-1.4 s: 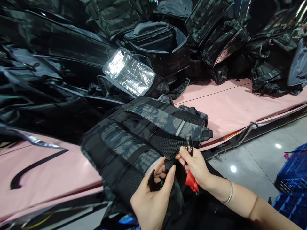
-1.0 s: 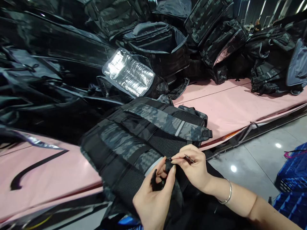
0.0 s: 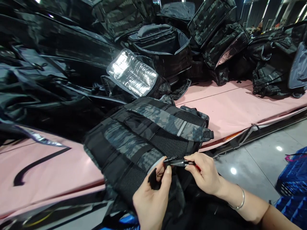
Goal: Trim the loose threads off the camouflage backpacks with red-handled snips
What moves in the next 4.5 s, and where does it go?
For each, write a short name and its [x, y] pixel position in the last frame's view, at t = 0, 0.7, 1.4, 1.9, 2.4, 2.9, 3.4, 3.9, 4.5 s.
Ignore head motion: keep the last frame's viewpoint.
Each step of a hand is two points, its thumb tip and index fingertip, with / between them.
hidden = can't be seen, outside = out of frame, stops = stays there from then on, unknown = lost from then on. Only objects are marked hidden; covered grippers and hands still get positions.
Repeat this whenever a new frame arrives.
red-handled snips: [183, 163] [185, 162] [184, 161] [200, 148] [196, 155] [196, 155] [194, 156] [190, 157] [172, 161]
left hand: [168, 167]/[164, 159] [172, 166]/[161, 159] [171, 166]/[162, 159] [171, 173]/[161, 165] [178, 184]/[174, 181] [179, 182]/[176, 179] [182, 176]/[176, 170] [161, 167]/[165, 165] [156, 170]/[162, 167]
right hand: [187, 166]/[184, 163] [187, 165]/[184, 161] [185, 166]/[182, 160] [199, 150]/[195, 149] [191, 156]/[196, 163] [187, 155]/[192, 161] [182, 161]/[188, 164] [190, 163]/[187, 156] [175, 163]/[169, 160]

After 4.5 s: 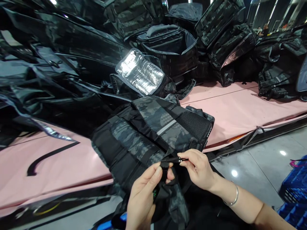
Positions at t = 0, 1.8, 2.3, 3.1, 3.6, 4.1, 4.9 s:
red-handled snips: [179, 160] [198, 177] [203, 168] [194, 191] [187, 189] [188, 189] [192, 188]
camouflage backpack: [151, 143] [168, 135] [169, 134] [161, 133] stops
right hand: [182, 162]/[176, 159] [195, 175]/[190, 162] [198, 162]/[196, 152] [184, 195]/[191, 197] [190, 193]/[186, 189] [191, 191]/[188, 188] [194, 190]/[191, 188]

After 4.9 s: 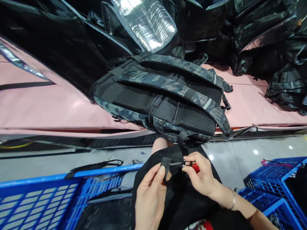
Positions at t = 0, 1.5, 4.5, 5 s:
red-handled snips: [184, 164] [184, 167] [224, 150] [207, 167]
left hand: [166, 169]/[163, 166] [173, 175]/[171, 172] unknown
right hand: [186, 166]/[183, 163] [185, 168]/[182, 166] [219, 151]/[220, 147] [205, 176]/[206, 163]

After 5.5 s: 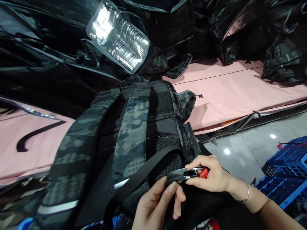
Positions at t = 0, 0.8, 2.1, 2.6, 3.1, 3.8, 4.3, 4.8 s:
red-handled snips: [190, 172] [190, 175] [193, 161] [188, 163] [190, 169] [189, 172] [187, 172] [197, 148]
camouflage backpack: [127, 147] [126, 146] hidden hidden [122, 149] [123, 148] [127, 142] [132, 136]
left hand: [181, 183]/[183, 198] [180, 183]/[182, 185] unknown
right hand: [186, 184]/[187, 172] [188, 185]/[187, 172] [182, 173]/[184, 169] [177, 172]/[183, 172] [184, 179]/[186, 169] [186, 179]/[184, 168] [187, 179]/[186, 172] [193, 152]/[195, 147]

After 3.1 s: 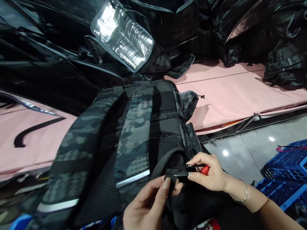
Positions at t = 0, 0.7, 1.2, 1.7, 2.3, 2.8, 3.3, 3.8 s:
red-handled snips: [193, 169] [192, 172] [191, 171] [200, 149] [197, 141] [197, 139] [196, 140] [200, 147]
camouflage backpack: [127, 147] [128, 146] [132, 140] [137, 134] [139, 132] [138, 132] [138, 132] [141, 131]
right hand: [188, 179]/[189, 169] [189, 179]/[188, 168] [191, 179]/[190, 171] [195, 152]/[197, 148] [193, 145]/[194, 141] [193, 144]/[194, 140] [192, 143]/[194, 140] [196, 153]/[200, 146]

